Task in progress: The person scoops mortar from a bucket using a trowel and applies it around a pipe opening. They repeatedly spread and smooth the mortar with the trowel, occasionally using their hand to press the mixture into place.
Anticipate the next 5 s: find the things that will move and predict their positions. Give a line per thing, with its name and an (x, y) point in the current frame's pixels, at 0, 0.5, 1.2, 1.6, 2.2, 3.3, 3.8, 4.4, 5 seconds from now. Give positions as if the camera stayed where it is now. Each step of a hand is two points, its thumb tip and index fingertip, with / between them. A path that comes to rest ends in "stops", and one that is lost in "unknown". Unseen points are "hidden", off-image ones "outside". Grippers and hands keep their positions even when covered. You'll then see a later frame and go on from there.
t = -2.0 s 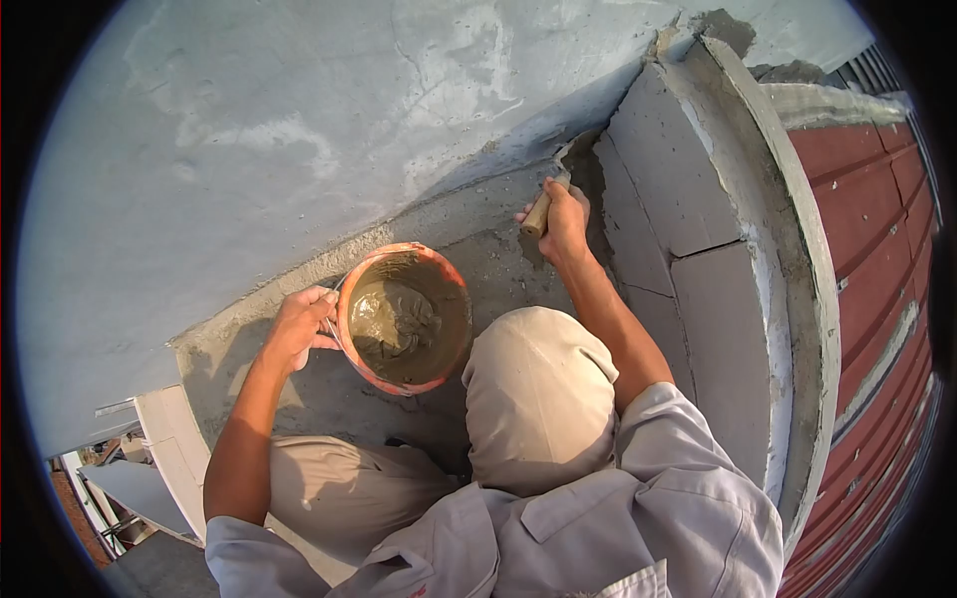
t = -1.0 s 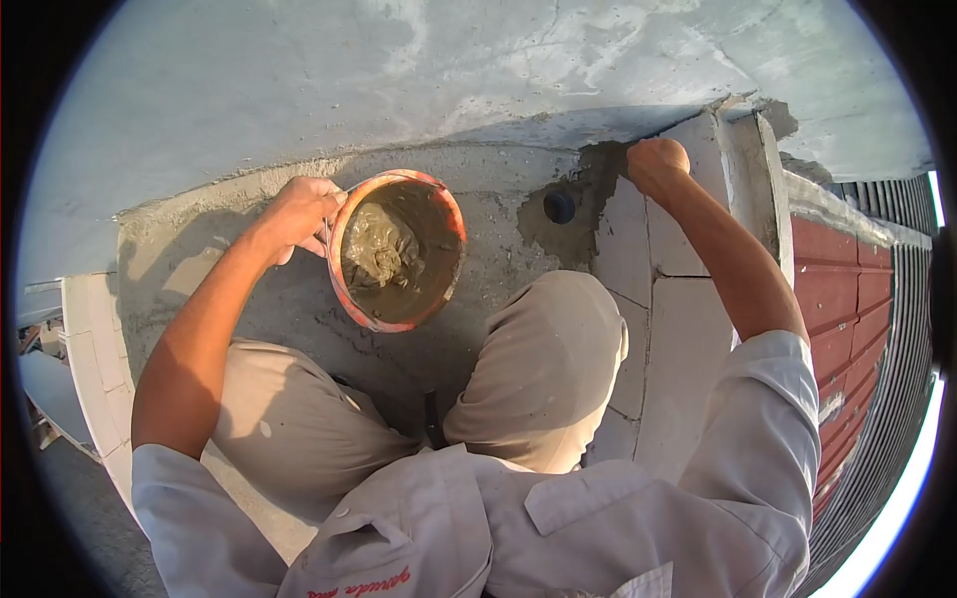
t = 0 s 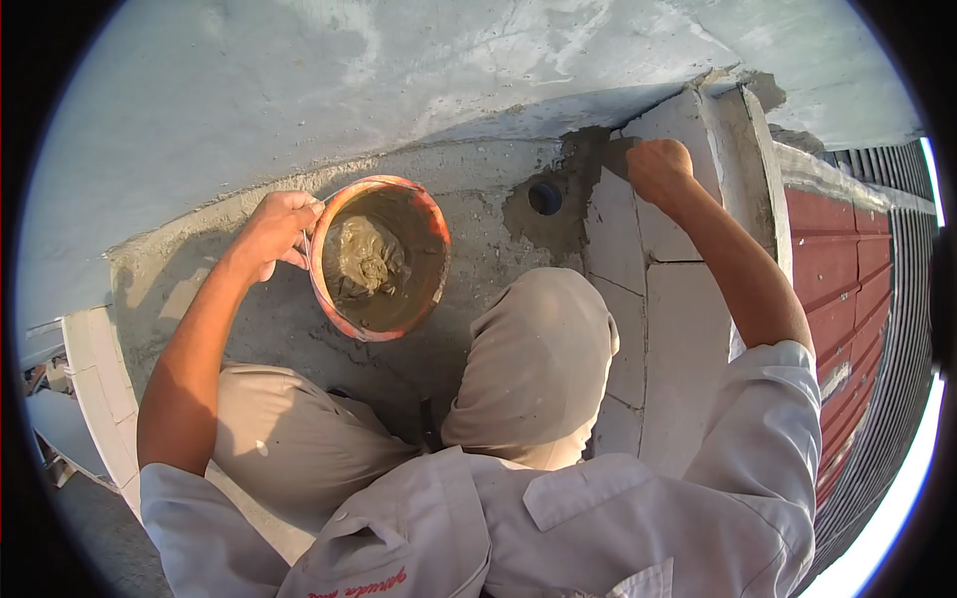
orange mortar bucket: (380, 259) (385, 254) (408, 262) (402, 256) (400, 254) (396, 257) stops
wooden-handled trowel: (616, 155) (576, 212) (437, 248) (419, 281) (582, 206) (573, 225) (609, 196) (634, 169) (620, 182)
left hand: (323, 204)/(325, 222) (323, 203)/(328, 220) (363, 212)/(361, 228) (353, 211)/(357, 222) (341, 206)/(347, 222) (340, 210)/(345, 225) (342, 212)/(348, 226) (338, 215)/(341, 231) (337, 218)/(338, 234)
right hand: (646, 173)/(649, 178) (608, 265)/(616, 264) (491, 238)/(491, 232) (494, 303)/(492, 287) (616, 254)/(622, 241) (625, 259)/(626, 247) (602, 263)/(602, 266) (605, 213)/(617, 212) (606, 243)/(620, 233)

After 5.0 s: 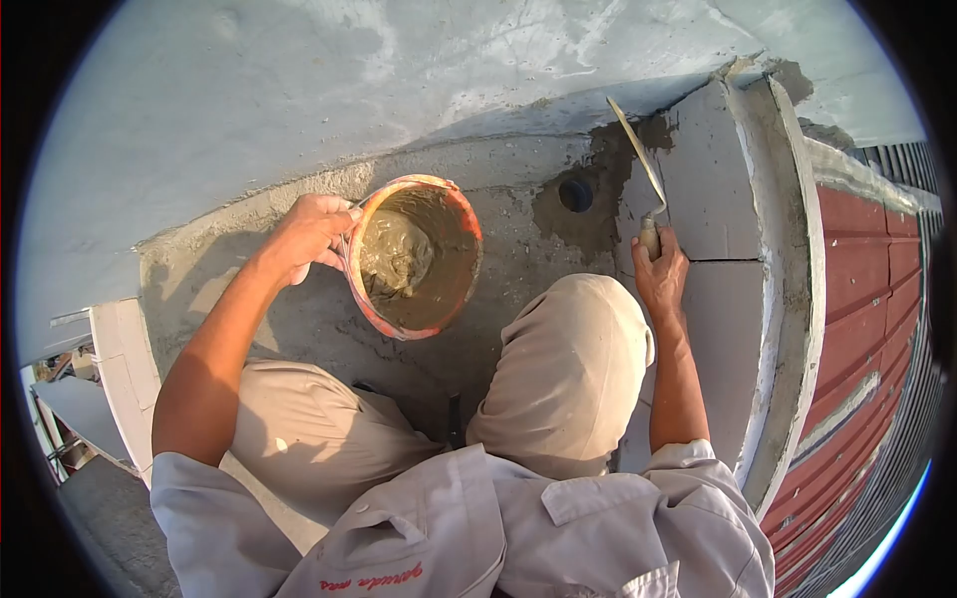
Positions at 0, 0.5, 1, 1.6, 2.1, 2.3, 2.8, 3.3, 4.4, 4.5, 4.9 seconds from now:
orange mortar bucket: (414, 257) (418, 262) (426, 253) (429, 246) (424, 250) (404, 248) (366, 245) stops
wooden-handled trowel: (649, 176) (444, 263) (447, 285) (602, 191) (709, 142) (729, 135) (669, 158) (703, 132) (686, 144) (685, 143) (684, 135)
left hand: (360, 212)/(361, 228) (375, 217)/(376, 232) (381, 208)/(382, 225) (368, 204)/(375, 219) (373, 201)/(377, 216) (345, 195)/(346, 212) (320, 203)/(293, 185) stops
right hand: (635, 240)/(650, 229) (499, 237)/(490, 233) (503, 303)/(500, 288) (590, 259)/(599, 258) (723, 148)/(714, 157) (750, 141)/(737, 148) (666, 195)/(658, 205) (695, 159)/(683, 166) (701, 192)/(694, 195) (699, 191)/(697, 195) (727, 164)/(728, 146)

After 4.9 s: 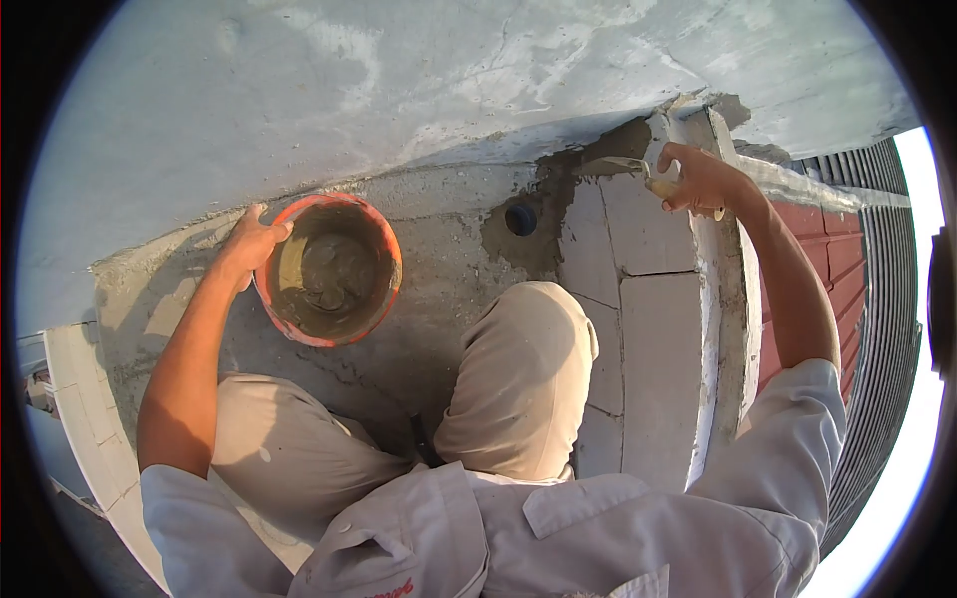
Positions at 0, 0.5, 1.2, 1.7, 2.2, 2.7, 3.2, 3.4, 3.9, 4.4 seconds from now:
wooden-handled trowel: (628, 167) (626, 145) (631, 150) (624, 175) (614, 189) (567, 246) (565, 245) (558, 249) (555, 241) (565, 245)
right hand: (666, 192)/(667, 175) (664, 136)/(659, 136) (672, 135)/(673, 132) (662, 159)/(655, 151) (656, 251)/(662, 231) (554, 285)/(563, 288) (556, 292)/(564, 290) (549, 290)/(554, 292) (549, 281)/(554, 285) (558, 280)/(571, 275)

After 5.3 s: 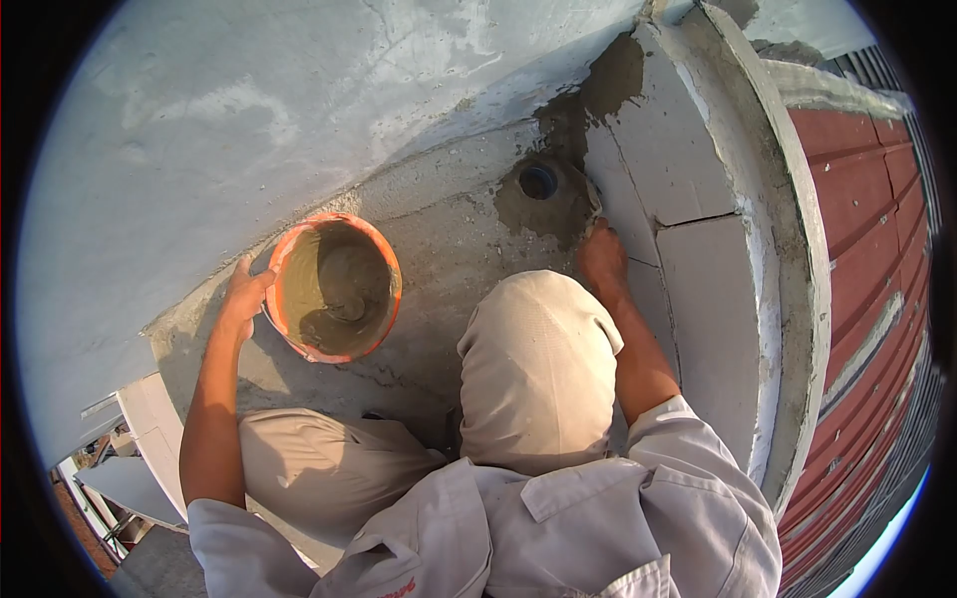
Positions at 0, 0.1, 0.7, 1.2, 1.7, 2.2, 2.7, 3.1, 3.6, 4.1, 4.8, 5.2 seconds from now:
orange mortar bucket: (333, 287) (333, 286) (334, 287) (333, 286) (334, 286) (334, 287) (339, 289) (342, 289) (356, 287) (378, 290) (372, 280) (372, 281)
wooden-handled trowel: (585, 194) (587, 193) (572, 190) (555, 186) (548, 205) (538, 217) (420, 272) (498, 256) (494, 249) (452, 272) (580, 179) (622, 163)
left hand: (276, 270)/(248, 261) (275, 270)/(248, 261) (276, 270)/(248, 260) (276, 273)/(250, 259) (276, 272)/(249, 259) (276, 269)/(250, 260) (264, 262)/(268, 267) (265, 266)/(273, 274) (277, 257)/(289, 267) (322, 243)/(333, 253) (298, 248)/(312, 261) (300, 246)/(310, 262)
right hand: (591, 241)/(601, 228) (593, 242)/(602, 228) (598, 220)/(600, 218) (585, 216)/(591, 212) (581, 242)/(584, 231) (577, 259)/(577, 244) (494, 279)/(481, 259) (555, 285)/(554, 266) (556, 270)/(568, 258) (507, 254)/(516, 245) (583, 235)/(598, 234) (596, 231)/(609, 237)

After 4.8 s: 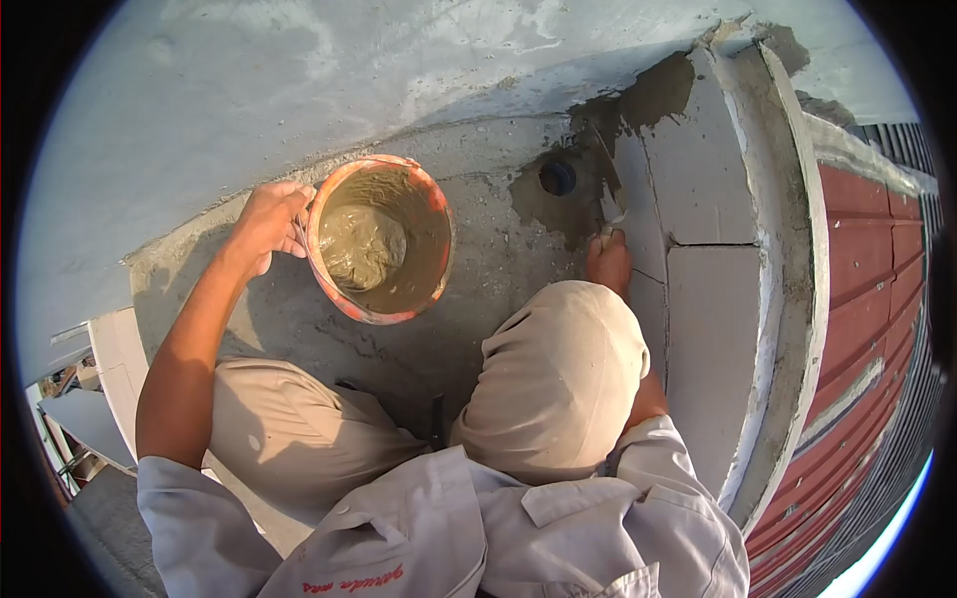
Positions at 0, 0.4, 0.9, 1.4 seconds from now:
wooden-handled trowel: (604, 182) (653, 175) (407, 229) (413, 277)
left hand: (309, 190)/(319, 208) (311, 188)/(318, 208) (327, 202)/(334, 217) (338, 200)/(344, 215)
right hand: (597, 238)/(611, 240) (615, 235)/(625, 244) (474, 225)/(477, 213) (484, 285)/(491, 276)

